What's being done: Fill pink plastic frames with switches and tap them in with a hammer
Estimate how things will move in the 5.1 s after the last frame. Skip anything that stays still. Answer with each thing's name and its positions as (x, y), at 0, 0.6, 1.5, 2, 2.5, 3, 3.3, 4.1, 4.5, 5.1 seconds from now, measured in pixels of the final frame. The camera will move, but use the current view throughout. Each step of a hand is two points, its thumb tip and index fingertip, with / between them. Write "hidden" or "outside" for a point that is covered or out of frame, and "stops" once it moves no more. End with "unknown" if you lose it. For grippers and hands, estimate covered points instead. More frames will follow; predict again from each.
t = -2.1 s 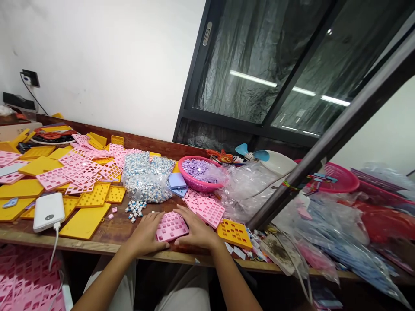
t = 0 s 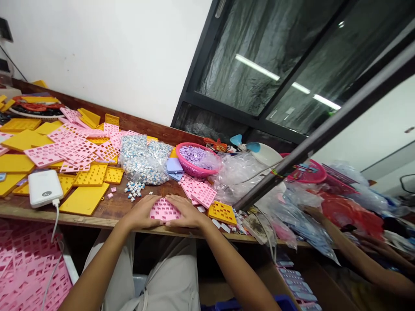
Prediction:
small black-handled hammer: hidden (214, 227) (210, 214) (222, 222) (213, 229) (210, 247) (210, 240) (216, 243) (217, 246) (209, 245)
left hand: (161, 223)/(164, 199) (162, 216)/(167, 203) (161, 216)/(166, 204) (161, 216)/(165, 204) (161, 216)/(166, 204) (162, 215)/(165, 203) (155, 208)/(160, 203) (180, 203)/(179, 197) (182, 206)/(185, 201) (182, 204)/(179, 199)
right hand: (170, 226)/(168, 198) (222, 238)/(219, 236) (211, 228)/(209, 229) (222, 238)/(216, 235) (218, 245)/(215, 244) (221, 262)/(216, 260) (214, 256)/(207, 247) (222, 260)/(216, 250) (224, 264)/(219, 254) (216, 259)/(211, 252)

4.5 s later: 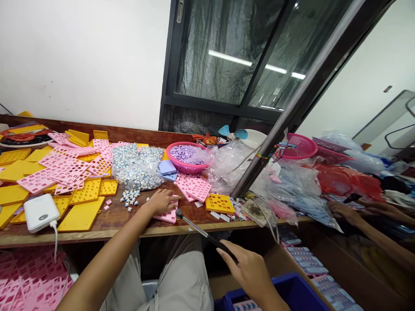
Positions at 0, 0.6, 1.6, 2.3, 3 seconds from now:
small black-handled hammer: (206, 235) (200, 236) (203, 224) (205, 215) (202, 213)
left hand: (177, 204)/(180, 199) (176, 203)/(174, 199) (173, 199)/(163, 198) (169, 195)/(164, 196) (170, 219)/(164, 195)
right hand: (220, 251)/(216, 243) (212, 249)/(208, 243) (208, 240)/(204, 235) (212, 231)/(209, 226) (210, 225)/(208, 221)

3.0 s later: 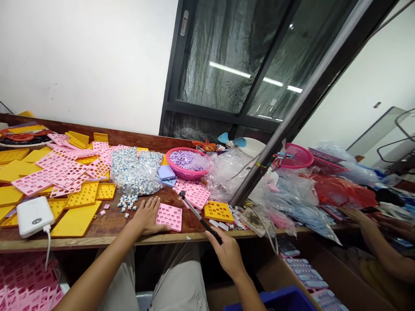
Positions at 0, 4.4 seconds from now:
left hand: (168, 225)/(163, 200) outside
right hand: (208, 232)/(206, 228) outside

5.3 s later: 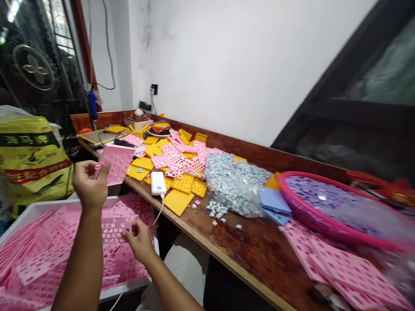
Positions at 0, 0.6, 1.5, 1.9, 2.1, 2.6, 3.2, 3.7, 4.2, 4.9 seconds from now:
small black-handled hammer: (331, 300) (331, 300) (331, 300) (331, 300) (331, 300) (331, 300) (331, 300) (331, 300) outside outside
pink perforated plastic frame: (115, 230) outside (271, 266) (267, 258) (271, 259) (269, 259) (269, 260) (269, 261) (267, 257) (271, 265)
pink plastic base tray: (115, 164) (256, 254) hidden hidden hidden hidden hidden hidden hidden hidden
left hand: (110, 163)/(99, 165) (253, 237)/(251, 232) (263, 278)/(272, 251) (261, 285)/(266, 238) (259, 279)/(268, 238) (256, 279)/(262, 236) (258, 275)/(262, 237) (261, 279)/(262, 240) (264, 280)/(264, 240) (264, 280)/(267, 254)
right hand: (121, 234)/(128, 234) outside (281, 301)/(269, 247) (278, 280)/(264, 236) (281, 283)/(268, 239) (279, 285)/(265, 241) (284, 291)/(267, 242) (283, 289)/(266, 243) (269, 283)/(259, 240) outside

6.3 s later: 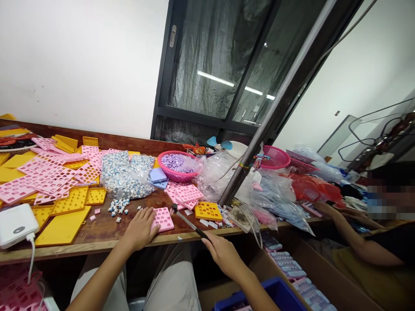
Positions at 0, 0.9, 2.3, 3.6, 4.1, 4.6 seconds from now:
small black-handled hammer: (195, 228) (193, 241) (188, 244) (185, 239) (202, 224) (189, 221)
left hand: (159, 226)/(157, 213) (152, 219)/(155, 214) (166, 210)/(167, 206) (163, 207)/(158, 206) (163, 205)/(159, 206) (162, 231)/(163, 207)
right hand: (207, 237)/(201, 233) (202, 251)/(195, 243) (197, 257)/(191, 257) (196, 246)/(196, 252) (208, 238)/(205, 236) (195, 229)/(194, 229)

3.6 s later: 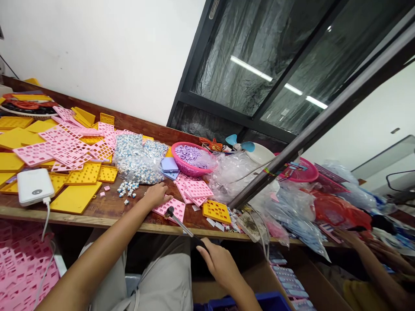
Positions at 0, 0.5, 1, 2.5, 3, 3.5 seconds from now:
small black-handled hammer: (191, 234) (213, 224) (207, 218) hidden hidden (228, 229)
pink perforated plastic frame: (171, 208) (169, 210) (172, 211) (200, 185) stops
pink plastic base tray: hidden hidden hidden hidden (100, 146) (128, 146)
left hand: (172, 197)/(166, 195) (172, 196)/(167, 195) (168, 221)/(171, 198) (117, 140)/(114, 137) (100, 142)/(98, 141) (121, 153)/(122, 156)
right hand: (202, 245)/(200, 249) (217, 240)/(212, 236) (203, 227)/(200, 226) unknown

